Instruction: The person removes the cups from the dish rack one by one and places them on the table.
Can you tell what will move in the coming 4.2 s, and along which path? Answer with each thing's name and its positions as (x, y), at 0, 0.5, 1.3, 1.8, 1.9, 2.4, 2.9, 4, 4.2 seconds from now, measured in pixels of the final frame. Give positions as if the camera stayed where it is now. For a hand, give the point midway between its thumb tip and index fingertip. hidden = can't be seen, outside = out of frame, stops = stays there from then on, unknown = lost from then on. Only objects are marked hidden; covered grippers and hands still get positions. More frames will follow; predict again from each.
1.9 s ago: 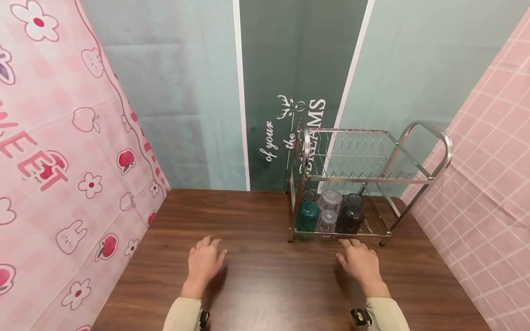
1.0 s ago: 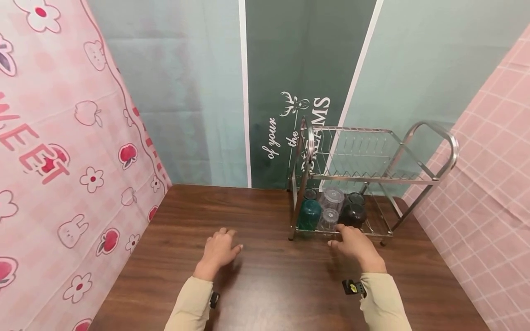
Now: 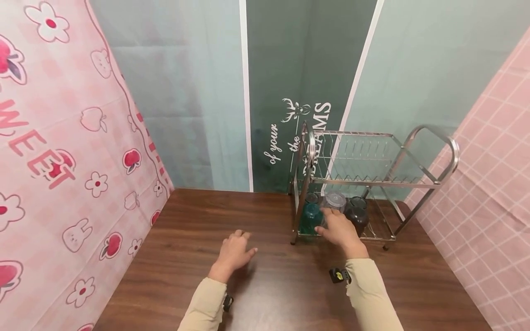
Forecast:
teal cup: (311, 219) (311, 219) (308, 219) (312, 214) (313, 214) (316, 215) (319, 220) (307, 236) (305, 236)
left hand: (258, 244) (270, 244) (288, 247) (292, 244) (293, 242) (291, 243) (297, 244) stops
right hand: (325, 219) (318, 211) (310, 213) (313, 209) (315, 207) (321, 209) (325, 216) (326, 226) (323, 227)

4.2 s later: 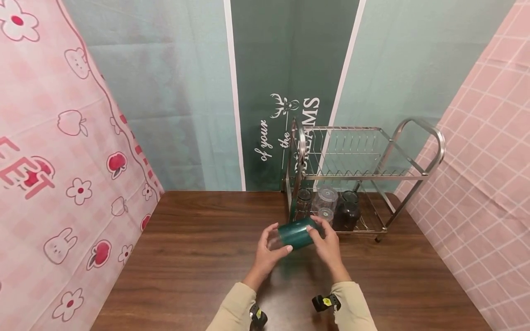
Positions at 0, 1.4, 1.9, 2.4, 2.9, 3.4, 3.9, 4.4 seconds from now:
teal cup: (298, 234) (279, 239) (273, 235) (267, 231) (266, 227) (270, 221) (270, 214) (272, 211)
left hand: (289, 237) (275, 238) (273, 232) (270, 227) (271, 221) (276, 214) (277, 208) (278, 203)
right hand: (316, 224) (315, 231) (313, 225) (308, 218) (307, 210) (306, 202) (305, 198) (304, 197)

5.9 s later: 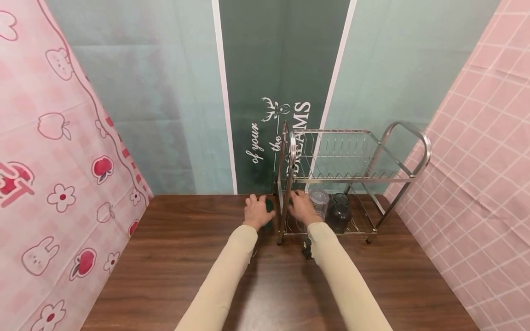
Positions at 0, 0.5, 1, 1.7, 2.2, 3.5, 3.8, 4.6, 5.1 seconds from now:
smoky gray cup: (292, 200) (294, 196) (295, 197) (297, 203) (299, 213) (293, 237) (287, 238) (276, 238) (272, 237)
left hand: (275, 205) (274, 203) (272, 209) (272, 218) (272, 228) (278, 238) (278, 239) (273, 239) (268, 237)
right hand: (295, 200) (295, 194) (297, 195) (299, 202) (302, 210) (302, 227) (299, 229) (293, 231) (295, 233)

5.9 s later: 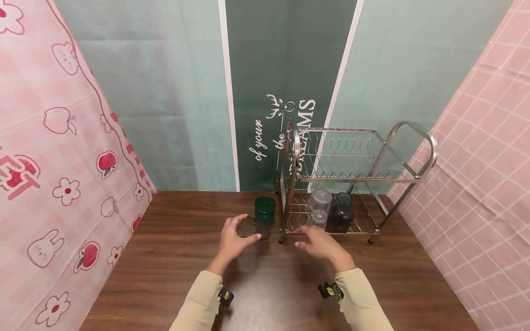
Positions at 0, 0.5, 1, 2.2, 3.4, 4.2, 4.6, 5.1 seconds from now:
smoky gray cup: (253, 229) (249, 228) (247, 224) (246, 219) stops
left hand: (258, 227) (256, 224) (254, 219) (253, 213) stops
right hand: (302, 240) (306, 232) (310, 224) (317, 216) stops

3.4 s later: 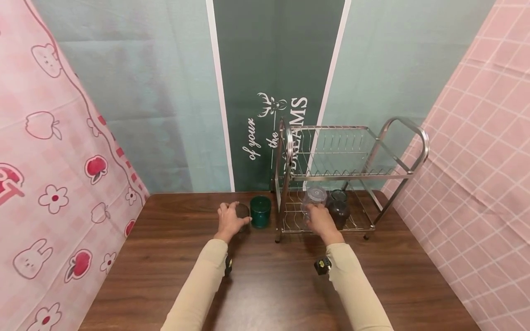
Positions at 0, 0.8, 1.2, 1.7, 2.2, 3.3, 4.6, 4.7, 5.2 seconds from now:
small clear glass: (309, 218) (309, 217) (310, 215) (309, 215) (309, 214) (304, 223) (284, 234) (283, 233) (274, 239)
left hand: (248, 212) (250, 211) (249, 212) (250, 214) (254, 219) (268, 230) (275, 237) stops
right hand: (313, 216) (311, 216) (314, 214) (314, 214) (313, 213) (311, 220) (296, 232) (296, 233) (291, 237)

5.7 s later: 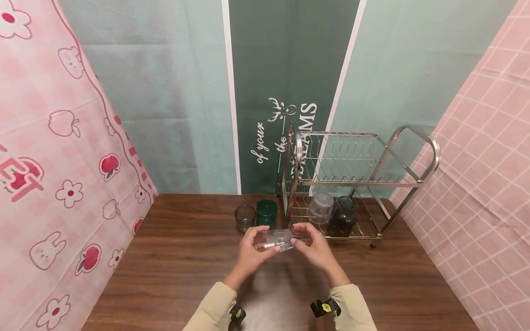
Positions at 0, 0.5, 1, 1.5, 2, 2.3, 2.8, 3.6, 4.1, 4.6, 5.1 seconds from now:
small clear glass: (275, 241) (260, 238) (244, 232) (234, 228) (233, 224) (230, 221) (229, 220) stops
left hand: (279, 241) (266, 235) (251, 230) (243, 228) (241, 223) (240, 221) (237, 219) (236, 217) (235, 216) (237, 217) (237, 224)
right hand: (298, 237) (304, 237) (313, 226) (320, 216) (324, 205) (323, 202) (323, 201) (322, 198) (321, 200) (319, 201) (316, 204)

